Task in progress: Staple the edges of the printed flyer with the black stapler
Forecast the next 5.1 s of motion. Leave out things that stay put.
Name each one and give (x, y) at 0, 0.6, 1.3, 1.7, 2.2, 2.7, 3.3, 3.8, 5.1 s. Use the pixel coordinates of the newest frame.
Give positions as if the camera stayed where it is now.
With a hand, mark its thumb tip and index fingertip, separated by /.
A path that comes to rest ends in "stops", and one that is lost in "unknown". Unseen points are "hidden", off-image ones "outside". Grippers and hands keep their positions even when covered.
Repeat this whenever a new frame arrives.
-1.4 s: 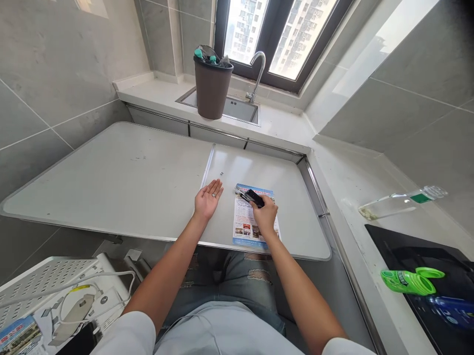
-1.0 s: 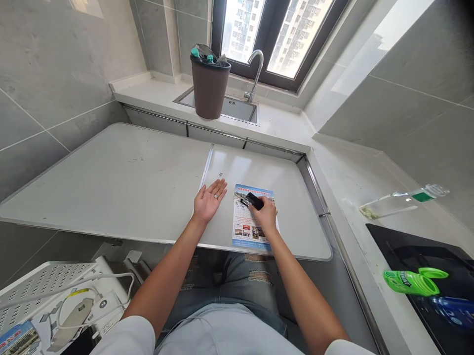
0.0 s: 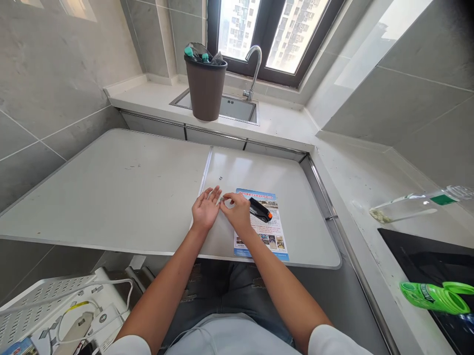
black stapler: (258, 209) (258, 209) (258, 209) (258, 209) (258, 209) (258, 209) (254, 211) (253, 214) (267, 218)
small staple strip: (221, 199) (256, 191) (284, 185) stops
left hand: (204, 192)/(210, 189) (200, 195)/(199, 202) (220, 191)/(218, 189) (226, 184)/(227, 184) (233, 195)/(232, 197) (229, 194)/(231, 194) (244, 209)/(247, 207) (246, 213)/(249, 210) (246, 214)/(245, 214)
right hand: (225, 202)/(222, 199) (284, 186)/(284, 184) (283, 215)/(282, 217) (284, 216)/(283, 217) (290, 216)/(290, 220) (294, 212)/(291, 218) (257, 215)/(255, 205) (257, 218)/(253, 209) (269, 215)/(270, 211)

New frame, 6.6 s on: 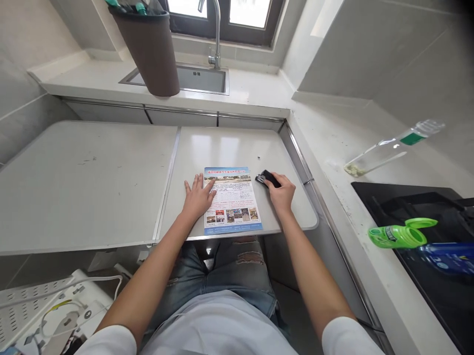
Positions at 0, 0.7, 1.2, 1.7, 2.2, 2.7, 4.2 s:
black stapler: (269, 179) (260, 198) (260, 194) (260, 192) (256, 193) (254, 194) (261, 191)
printed flyer: (231, 199) (223, 199) (222, 199) (221, 196) (220, 195) (224, 199) (224, 199)
left hand: (215, 191)/(214, 179) (206, 187)/(210, 178) (221, 197)/(222, 185) (217, 194)/(219, 187) (220, 199)/(225, 193) (221, 204)/(226, 196) (222, 206)/(224, 195)
right hand: (266, 178)/(268, 173) (260, 199)/(257, 192) (261, 195)/(259, 188) (259, 192)/(257, 185) (254, 194)/(250, 185) (256, 196)/(248, 187) (269, 195)/(260, 180)

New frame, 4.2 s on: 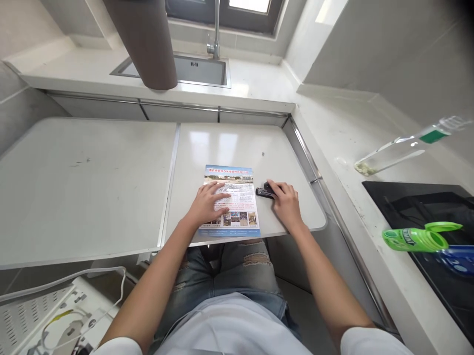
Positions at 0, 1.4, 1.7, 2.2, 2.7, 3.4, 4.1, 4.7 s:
black stapler: (267, 190) (265, 190) (265, 191) (254, 191) (197, 195) (212, 197) (231, 196) (230, 193)
printed flyer: (229, 200) (268, 198) (267, 197) (255, 197) (200, 201) (214, 202) (232, 201) (232, 201)
left hand: (228, 208)/(230, 197) (201, 182)/(206, 189) (202, 182)/(206, 189) (201, 182)/(205, 189) (159, 189)/(163, 190) (159, 194)/(163, 191) (216, 206)/(217, 192) (213, 202)/(212, 185)
right hand: (277, 196)/(267, 181) (269, 189)/(264, 177) (263, 162)/(263, 153) (245, 167)/(247, 155) (195, 169)/(195, 157) (215, 175)/(215, 175) (239, 206)/(238, 195) (244, 198)/(244, 193)

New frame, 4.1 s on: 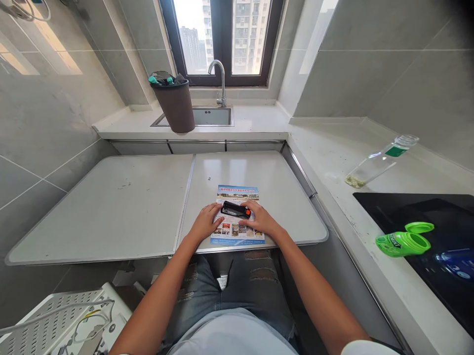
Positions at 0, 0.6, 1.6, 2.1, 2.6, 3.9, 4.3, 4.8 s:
black stapler: (236, 210) (234, 207) (220, 204) (222, 201) (233, 204) stops
left hand: (222, 218)/(224, 206) (220, 215)/(219, 200) (202, 202)/(205, 200) (204, 205)/(207, 202) (213, 212)/(215, 210) (213, 211)/(214, 211) (211, 208)/(213, 210) (208, 194)/(208, 196)
right hand: (241, 217)/(240, 207) (245, 210)/(246, 206) (219, 213)/(211, 212) (227, 207)/(216, 205) (233, 208)/(233, 199) (262, 175)/(264, 176) (264, 175)/(267, 174) (265, 188)/(266, 189)

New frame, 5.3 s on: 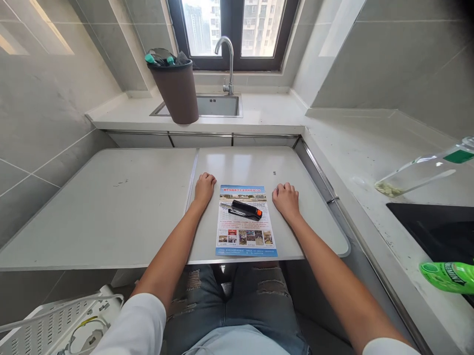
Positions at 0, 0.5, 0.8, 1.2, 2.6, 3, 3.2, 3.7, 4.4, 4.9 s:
black stapler: (245, 210) (243, 208) (247, 185) (244, 188) (248, 188) (248, 188) (247, 189) (246, 190) (245, 190) (252, 186)
left hand: (214, 179)/(217, 181) (218, 177)/(219, 175) (222, 178)/(220, 176) (233, 189)/(234, 186) (233, 190)/(231, 191) (234, 190)/(234, 188) (232, 190)/(233, 186) (233, 191)/(233, 188) (234, 191)/(233, 189) (232, 188)/(232, 188)
right hand: (277, 190)/(276, 192) (244, 214)/(240, 203) (248, 191)/(245, 184) (247, 190)/(243, 184) (249, 190)/(246, 183) (248, 191)/(246, 185) (248, 191)/(245, 186) (247, 193)/(243, 186) (247, 194)/(243, 188) (253, 189)/(249, 183)

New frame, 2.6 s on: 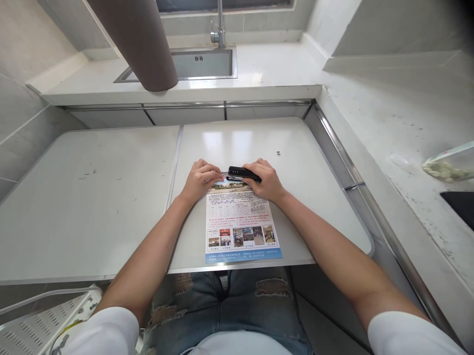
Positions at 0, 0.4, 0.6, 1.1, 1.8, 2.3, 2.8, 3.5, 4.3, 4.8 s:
black stapler: (243, 176) (243, 176) (241, 177) (240, 178) (239, 178) (248, 173) (251, 176) (264, 157) (267, 171) (261, 183)
printed flyer: (241, 217) (241, 217) (241, 217) (241, 217) (241, 217) (241, 217) (241, 217) (241, 217) (229, 197) (229, 195)
left hand: (224, 179)/(222, 180) (225, 179)/(225, 177) (223, 179)/(223, 174) (224, 181)/(223, 176) (225, 181)/(224, 178) (222, 177)/(223, 177) (225, 179)/(220, 174) (222, 174)/(223, 170) (206, 163)/(210, 165) (206, 164)/(209, 166)
right hand: (244, 179)/(240, 170) (243, 180)/(240, 172) (243, 181)/(239, 173) (242, 183)/(236, 174) (241, 184)/(236, 176) (249, 178)/(244, 169) (250, 180)/(246, 173) (263, 163)/(264, 153) (267, 160)/(268, 170) (256, 173)/(268, 180)

